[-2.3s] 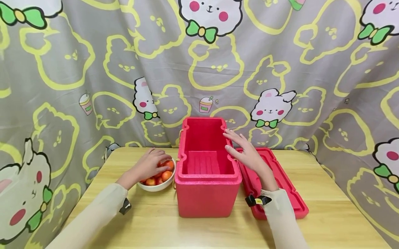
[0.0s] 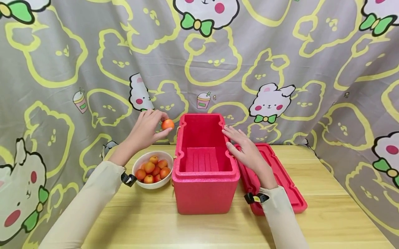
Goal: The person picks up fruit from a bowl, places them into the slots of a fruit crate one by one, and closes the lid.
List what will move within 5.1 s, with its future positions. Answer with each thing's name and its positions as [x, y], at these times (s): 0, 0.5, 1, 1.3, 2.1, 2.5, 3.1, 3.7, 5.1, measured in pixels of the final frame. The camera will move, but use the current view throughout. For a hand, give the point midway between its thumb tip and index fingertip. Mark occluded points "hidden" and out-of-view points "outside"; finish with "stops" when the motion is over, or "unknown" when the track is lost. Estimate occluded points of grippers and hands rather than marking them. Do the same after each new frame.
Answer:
small orange-red fruit: [168, 124] [185, 122] [196, 130] [197, 133] [191, 168] hidden hidden hidden hidden
left hand: [168, 125] [186, 121] [198, 131] [198, 135] [195, 137] [190, 134] [170, 142] [165, 166] [166, 172]

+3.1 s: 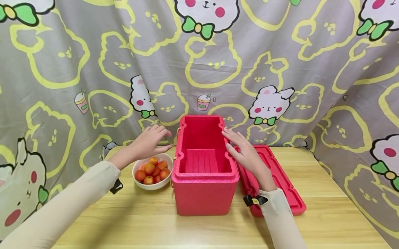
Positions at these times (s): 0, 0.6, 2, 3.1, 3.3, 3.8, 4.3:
small orange-red fruit: [163, 165] [163, 165] [161, 167] [165, 153] [165, 143] [168, 126] [184, 123]
left hand: [170, 143] [165, 167] [166, 173] [164, 155] [163, 145] [167, 127] [183, 123]

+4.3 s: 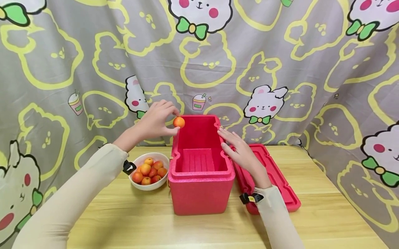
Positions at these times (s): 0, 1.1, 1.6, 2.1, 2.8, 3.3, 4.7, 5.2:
small orange-red fruit: [179, 122] [190, 133] [189, 135] [196, 171] hidden hidden hidden hidden
left hand: [178, 123] [189, 133] [189, 135] [190, 133] [178, 129] [160, 138] [149, 169] [149, 170]

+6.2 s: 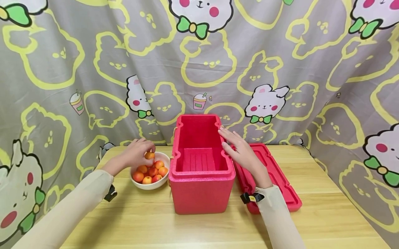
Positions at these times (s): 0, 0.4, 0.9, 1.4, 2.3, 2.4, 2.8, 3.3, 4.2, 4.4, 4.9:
small yellow-orange fruit: [150, 155] [150, 145] [154, 129] [164, 121] [188, 129] [189, 130] [192, 133] [191, 135] [192, 148] stops
left hand: [152, 158] [152, 147] [155, 130] [167, 121] [191, 130] [193, 131] [195, 135] [195, 138] [192, 135] [188, 134] [174, 134]

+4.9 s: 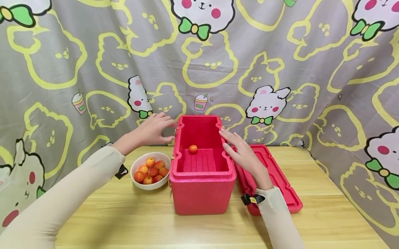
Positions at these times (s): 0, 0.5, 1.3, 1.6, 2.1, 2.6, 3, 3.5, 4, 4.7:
small red-orange fruit: [139, 176] [139, 176] [139, 176] [139, 175] [140, 168] [144, 162] [149, 157] [153, 148] [160, 137] [180, 126]
left hand: [175, 134] [161, 150] [144, 172] [141, 173] [139, 171] [144, 167] [148, 161] [154, 150] [160, 138] [181, 127]

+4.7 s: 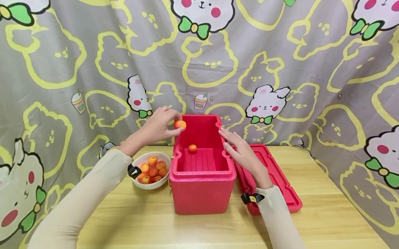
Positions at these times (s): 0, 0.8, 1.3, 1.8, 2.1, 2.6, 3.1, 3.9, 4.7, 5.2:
small red-orange fruit: [180, 125] [193, 135] [193, 138] [188, 157] stops
left hand: [181, 126] [195, 135] [194, 139] [194, 139] [192, 139] [184, 135] [166, 135] [156, 156] [154, 162] [154, 164]

